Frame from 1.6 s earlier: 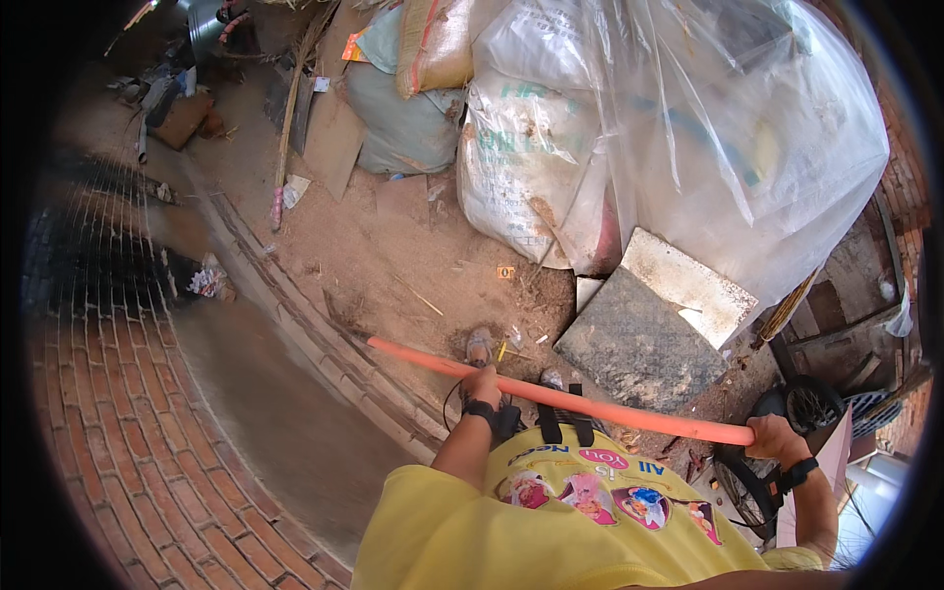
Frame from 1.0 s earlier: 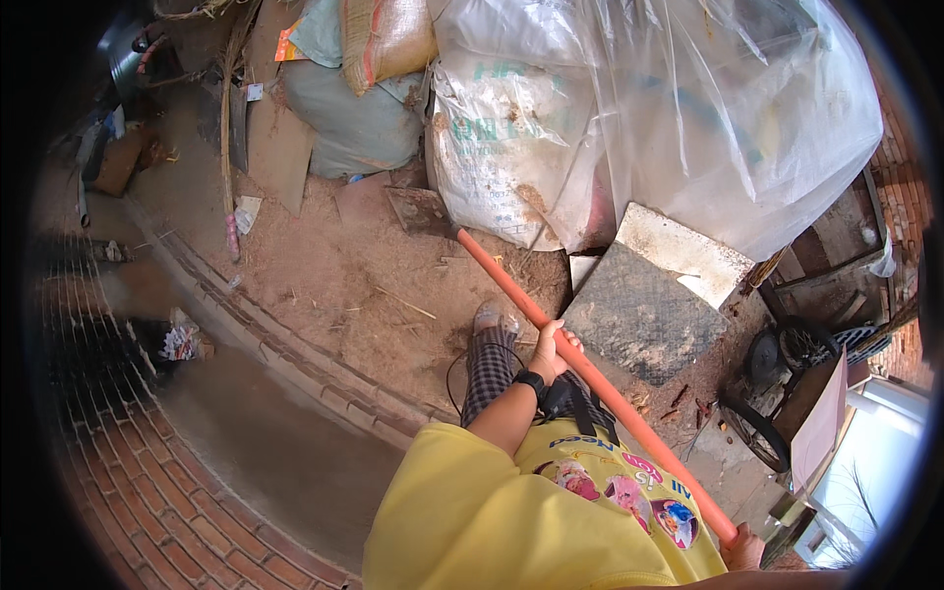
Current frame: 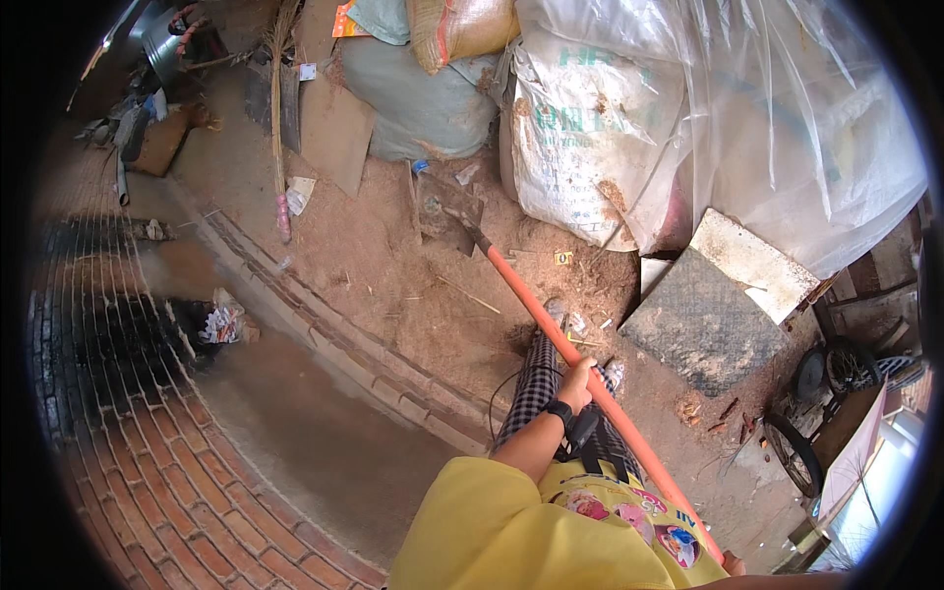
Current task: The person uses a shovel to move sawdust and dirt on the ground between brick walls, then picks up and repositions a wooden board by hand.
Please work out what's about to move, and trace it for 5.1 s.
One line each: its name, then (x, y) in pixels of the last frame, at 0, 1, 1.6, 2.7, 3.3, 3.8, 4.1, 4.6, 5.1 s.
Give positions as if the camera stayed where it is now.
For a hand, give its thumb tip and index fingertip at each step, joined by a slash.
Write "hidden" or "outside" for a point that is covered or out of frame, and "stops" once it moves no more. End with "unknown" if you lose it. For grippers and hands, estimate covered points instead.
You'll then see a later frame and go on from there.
shovel with orange handle: (546, 324) (527, 299) (511, 316) (440, 289) (413, 188) (426, 210) (433, 218) (545, 331) (721, 442)
square tile, white on one side and brown on the other: (410, 199) (356, 196) (356, 196) (301, 181) (333, 87) stops
left hand: (591, 354)/(587, 359) (559, 312)/(558, 320) (542, 328)/(539, 336) (460, 291)/(461, 298) (432, 190)/(429, 194) (431, 202)/(428, 209) (434, 208)/(431, 215) (547, 310)/(545, 318) (727, 434)/(726, 438)
right hand: (712, 554)/(717, 552) (726, 524)/(737, 517) (714, 498)/(727, 489) (647, 435)/(658, 424) (596, 392)/(597, 392) (601, 395)/(600, 394) (608, 402)/(608, 399) (735, 487)/(742, 479) unknown

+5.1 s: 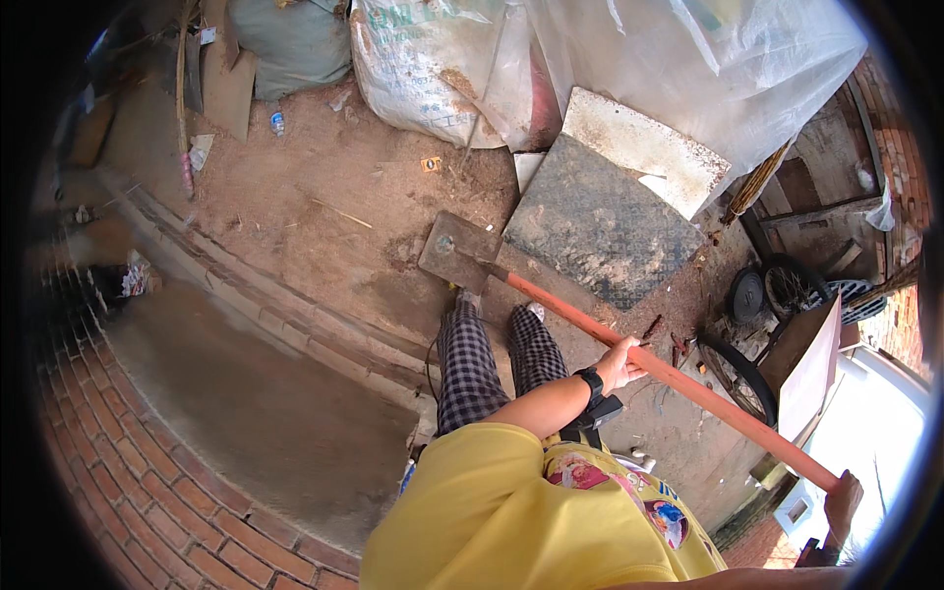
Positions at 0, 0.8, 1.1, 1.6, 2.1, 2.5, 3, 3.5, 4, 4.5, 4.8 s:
shovel with orange handle: (627, 348) (436, 300) (424, 256) (534, 332) (492, 330) (408, 323) (414, 267) (615, 366) (620, 367) (490, 318) (467, 301)
left hand: (633, 338)/(636, 345) (431, 275)/(429, 283) (442, 264)/(438, 269) (546, 321)/(547, 326) (482, 312)/(485, 318) (396, 301)/(396, 309) (435, 268)/(432, 275) (635, 367)/(636, 374) (619, 352)/(620, 356) (488, 297)/(486, 303) (466, 281)/(459, 284)
right hand: (838, 488)/(841, 480) (608, 475)/(622, 473) (585, 490)/(593, 488) (751, 466)/(756, 457) (724, 435)/(730, 422) (596, 441)/(607, 432) (596, 471)/(600, 466) (777, 513)/(781, 506) (774, 501)/(781, 492) (651, 485)/(656, 479) (625, 494)/(630, 493)

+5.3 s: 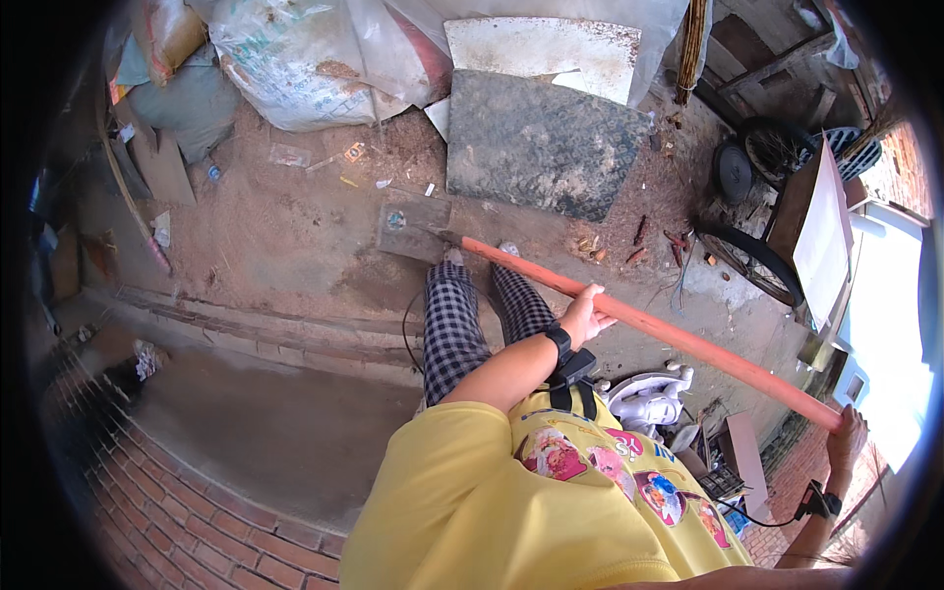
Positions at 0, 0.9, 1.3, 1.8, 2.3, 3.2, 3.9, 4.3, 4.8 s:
shovel with orange handle: (605, 304) (414, 261) (298, 260) (311, 252) (346, 255) (355, 303) (242, 293) (265, 279) (286, 233)
left hand: (598, 287)/(603, 294) (405, 239)/(410, 246) (298, 243)/(298, 250) (345, 255)/(344, 260) (368, 245)/(370, 254) (366, 285)/(374, 290) (245, 281)/(246, 287) (276, 269)/(277, 275) (309, 238)/(316, 241)
right hand: (844, 425)/(846, 416) (686, 352)/(693, 337) (454, 365)/(463, 344) (570, 399)/(579, 386) (660, 374)/(673, 354) (631, 374)/(641, 348) (337, 334)/(343, 319) (439, 340)/(443, 327) (579, 394)/(593, 374)

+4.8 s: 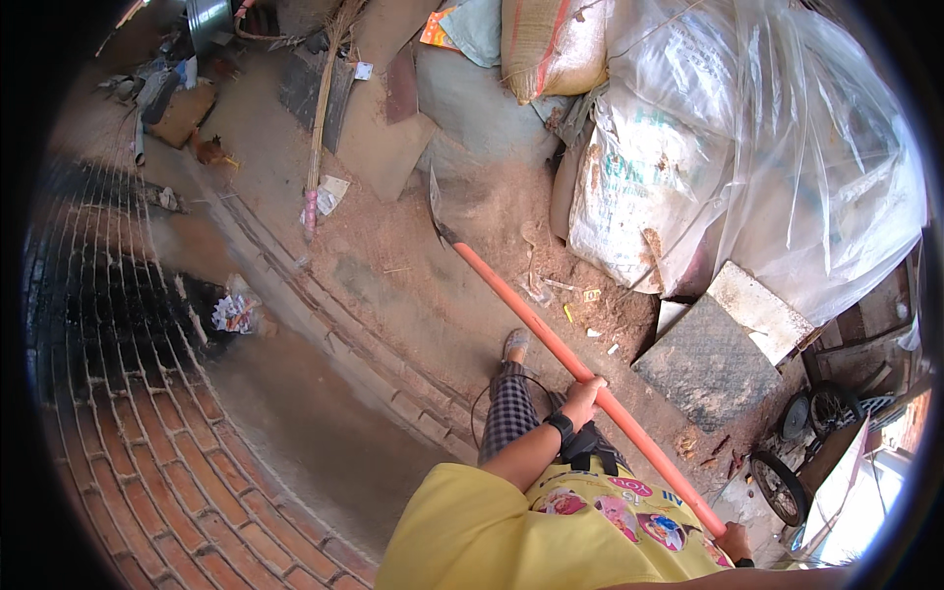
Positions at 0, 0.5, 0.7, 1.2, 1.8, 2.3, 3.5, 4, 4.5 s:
shovel with orange handle: (558, 348) (447, 281) (413, 259) (384, 231) (505, 314) (378, 244) (411, 272) (375, 266) (550, 319)
left hand: (603, 380)/(600, 382) (466, 277)/(464, 283) (426, 254)/(425, 259) (397, 225)/(398, 232) (510, 305)/(513, 313) (391, 236)/(391, 242) (427, 264)/(428, 271) (385, 259)/(386, 265) (521, 295)/(520, 300)
right hand: (712, 545)/(720, 535) (629, 438)/(639, 430) (568, 405)/(579, 397) (518, 356)/(529, 352) (747, 521)/(759, 506) (522, 383)/(536, 372) (610, 406)/(617, 394) (559, 344)/(563, 329) (837, 405)/(839, 397)

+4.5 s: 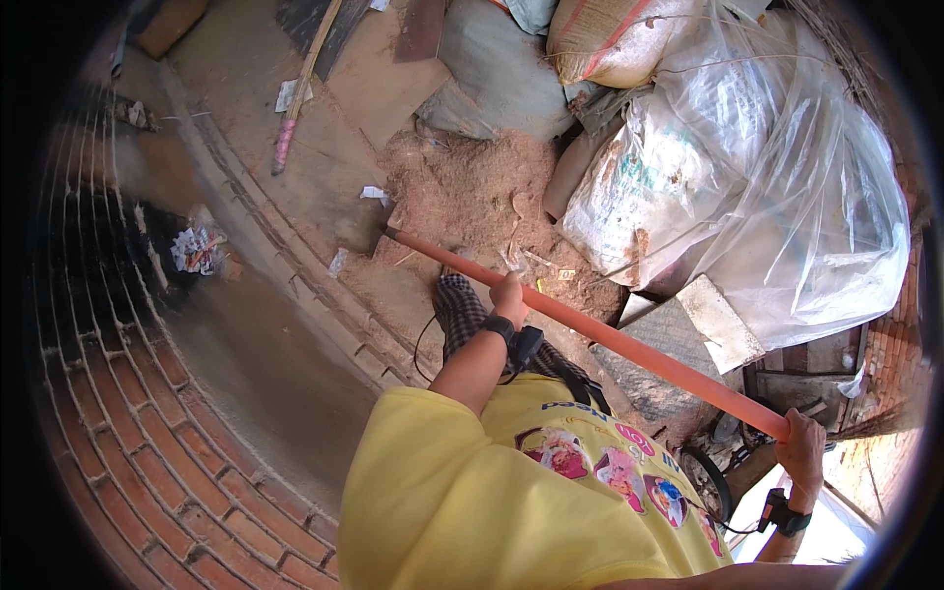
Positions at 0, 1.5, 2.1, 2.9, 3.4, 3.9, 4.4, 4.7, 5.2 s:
shovel with orange handle: (553, 307) (594, 344) (608, 314) (605, 308) (624, 383) (629, 448) (539, 382) (521, 358) (521, 364)
left hand: (515, 271)/(510, 275) (531, 302)/(528, 303) (556, 266)/(554, 268) (592, 279)/(592, 283) (577, 327)/(577, 334) (613, 424)/(612, 426) (527, 355)/(524, 362) (528, 351)/(524, 356) (541, 368)/(536, 371)
right hand: (788, 433)/(791, 427) (798, 404)/(798, 394) (801, 417)/(807, 414) (775, 470)/(780, 468) (772, 493)/(775, 492) (756, 564)/(758, 560) (635, 525)/(641, 521) (629, 514)/(632, 510) (643, 511)/(645, 506)

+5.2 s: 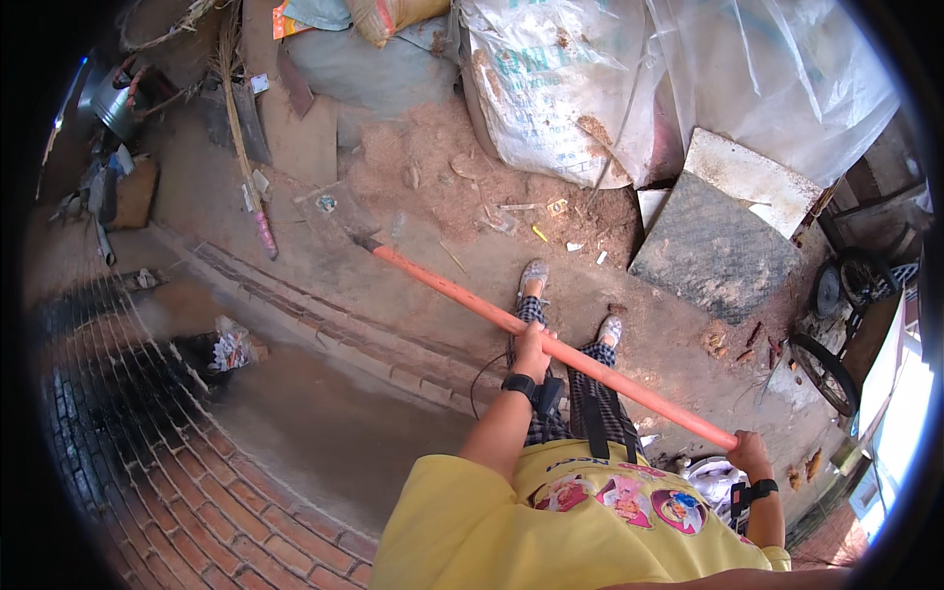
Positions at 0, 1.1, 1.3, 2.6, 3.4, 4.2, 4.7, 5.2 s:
shovel with orange handle: (519, 327) (497, 320) (482, 318) (654, 377) (404, 264) (462, 356) (473, 360) (483, 364)
dark gray mottled board: (714, 248) (714, 248) (714, 248) (714, 248) (714, 248) (707, 245) (708, 256) (693, 316)
left hand: (544, 323)/(541, 328) (503, 309)/(502, 316) (479, 303)/(477, 310) (595, 317)/(595, 326) (434, 264)/(447, 261) (373, 453)/(377, 450) (404, 450)/(416, 453) (412, 443)/(427, 452)
right hand: (735, 452)/(737, 444) (681, 475)/(690, 465) (651, 463)/(659, 456) (806, 468)/(810, 467) (865, 316)/(868, 298) (746, 231)/(744, 218) (739, 233)/(738, 224) (713, 324)/(714, 323)

